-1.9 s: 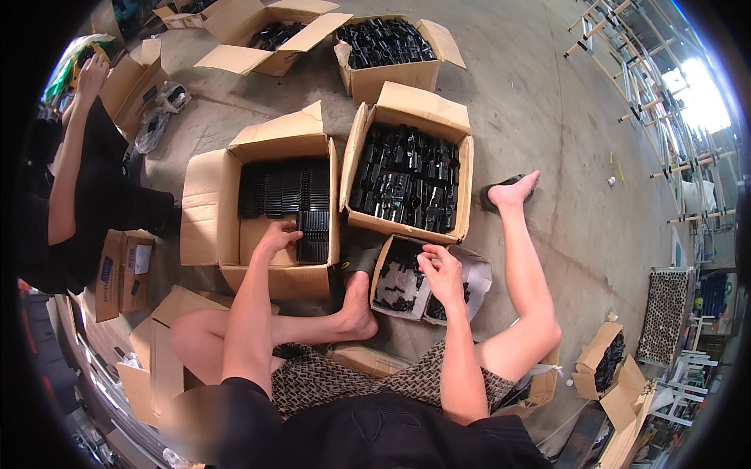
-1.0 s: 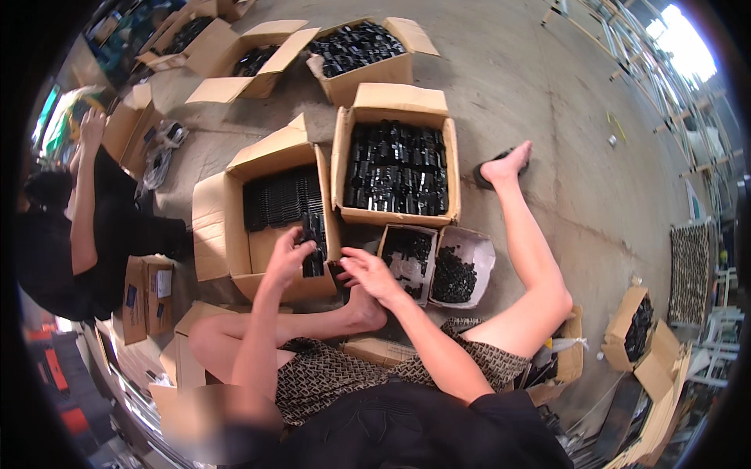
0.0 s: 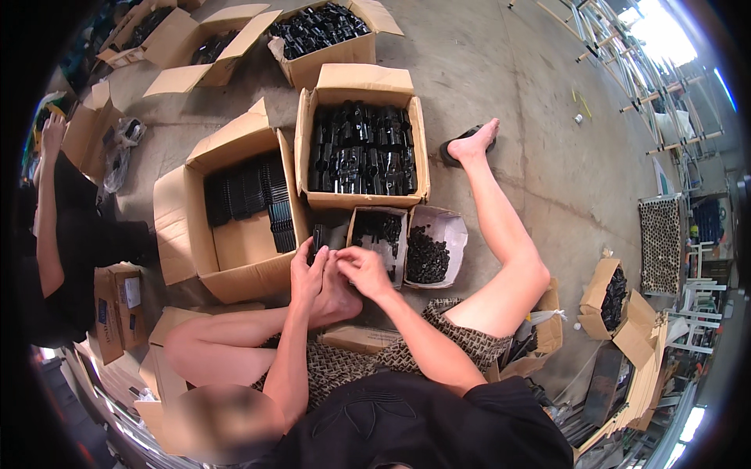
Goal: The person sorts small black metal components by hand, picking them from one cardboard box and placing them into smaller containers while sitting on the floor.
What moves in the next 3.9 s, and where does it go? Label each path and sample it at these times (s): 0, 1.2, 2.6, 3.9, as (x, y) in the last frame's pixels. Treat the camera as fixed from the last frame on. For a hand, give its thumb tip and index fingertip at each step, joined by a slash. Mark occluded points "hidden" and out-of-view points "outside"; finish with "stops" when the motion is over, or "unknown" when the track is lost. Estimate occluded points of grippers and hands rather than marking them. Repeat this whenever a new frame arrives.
black metal pipe clamp: (319, 244) (314, 238) (329, 254) (341, 252)
left hand: (326, 249)/(317, 238) (323, 243)/(314, 230) (337, 262)/(323, 245) (347, 262)/(331, 244)
right hand: (341, 261)/(338, 252) (387, 293)/(391, 280) (382, 238)/(386, 236) (353, 247)/(344, 232)

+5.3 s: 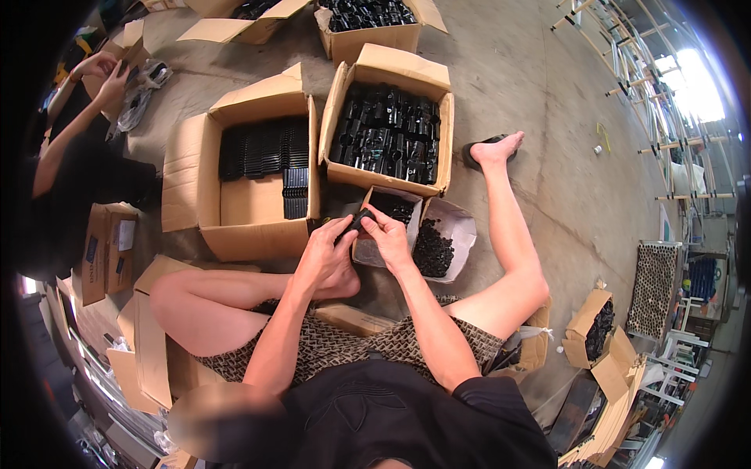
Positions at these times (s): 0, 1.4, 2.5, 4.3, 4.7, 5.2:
black metal pipe clamp: (356, 225) (347, 218) (345, 213) (352, 214) (353, 221) (345, 227)
left hand: (353, 233)/(350, 215) (345, 213)/(356, 214) (345, 214)/(351, 209) (348, 221)/(348, 214) (348, 225)/(350, 226) (346, 241)/(346, 229)
right hand: (364, 217)/(364, 204) (414, 211)/(415, 207) (355, 217)/(355, 209) (356, 218)/(363, 223) (360, 228)/(366, 217) (348, 250)/(342, 239)

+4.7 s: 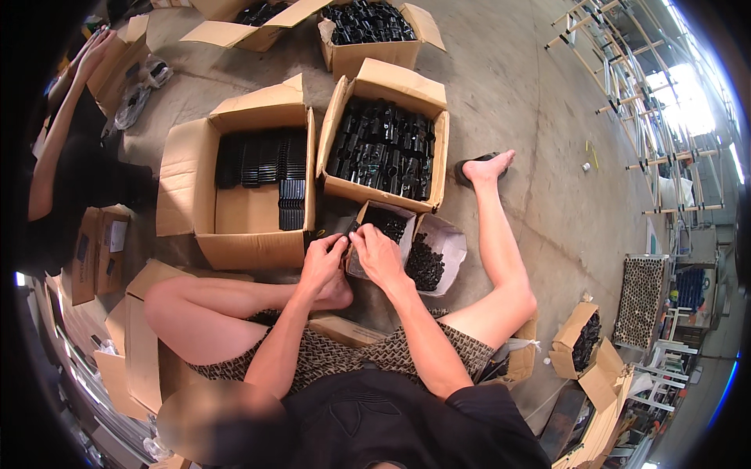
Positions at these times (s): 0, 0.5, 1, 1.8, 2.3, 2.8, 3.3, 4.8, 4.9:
left hand: (345, 238)/(346, 239) (345, 253)/(344, 242) (340, 241)/(332, 225) (347, 245)/(340, 224) (348, 237)/(350, 214) (349, 238)/(353, 216) (352, 235)/(353, 220) (345, 226)/(346, 216) (345, 225)/(346, 215)
right hand: (357, 241)/(363, 231) (345, 263)/(340, 251) (391, 227)/(394, 225) (368, 226)/(367, 218) (375, 229)/(374, 209) (364, 235)/(358, 220) (376, 227)/(367, 223) (367, 232)/(365, 225) (362, 230)/(361, 224)

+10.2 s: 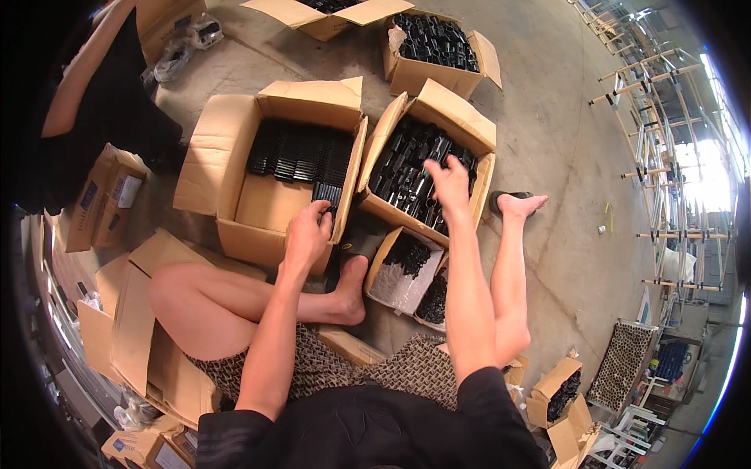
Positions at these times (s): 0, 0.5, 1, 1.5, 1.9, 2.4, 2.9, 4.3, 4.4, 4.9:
black metal pipe clamp: hidden hidden (307, 200) (307, 204) (348, 238) (351, 249) (363, 246) (358, 254) (361, 253) (354, 251)
left hand: (327, 215)/(326, 204) (311, 208)/(306, 206) (304, 208)/(299, 203) (308, 206)/(303, 195) (348, 249)/(343, 232) (354, 251)/(349, 235) (365, 261)/(361, 238) (358, 264)/(353, 243) (357, 262)/(353, 243) (349, 257)/(347, 242)
right hand: (425, 163)/(435, 158) (421, 201)/(424, 195) (438, 236)/(437, 230) (373, 239)/(369, 233) (356, 248)/(347, 245) (367, 253)/(354, 252) (411, 247)/(413, 242) (371, 252)/(369, 237) (373, 252)/(370, 234) (370, 262)/(367, 246)

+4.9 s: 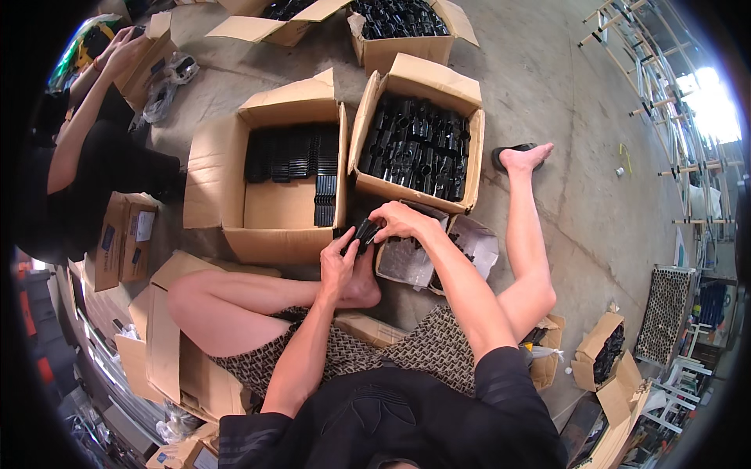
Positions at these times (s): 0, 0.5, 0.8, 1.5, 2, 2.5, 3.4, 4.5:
black metal pipe clamp: (361, 234) (361, 229) (362, 227) (361, 236) (362, 232) (369, 227) (377, 222) (382, 221)
left hand: (357, 241)/(353, 227) (356, 235)/(356, 221) (355, 231)/(357, 219) (355, 227)/(363, 226) (357, 223)/(363, 219) (367, 222)/(369, 215) (377, 228)/(374, 215) (379, 230)/(375, 218)
right hand: (379, 242)/(375, 227) (373, 228)/(372, 214) (373, 221)/(374, 211) (448, 224)/(451, 228) (462, 258)/(466, 256) (463, 238)/(465, 235) (387, 223)/(388, 219) (390, 228)/(391, 224)

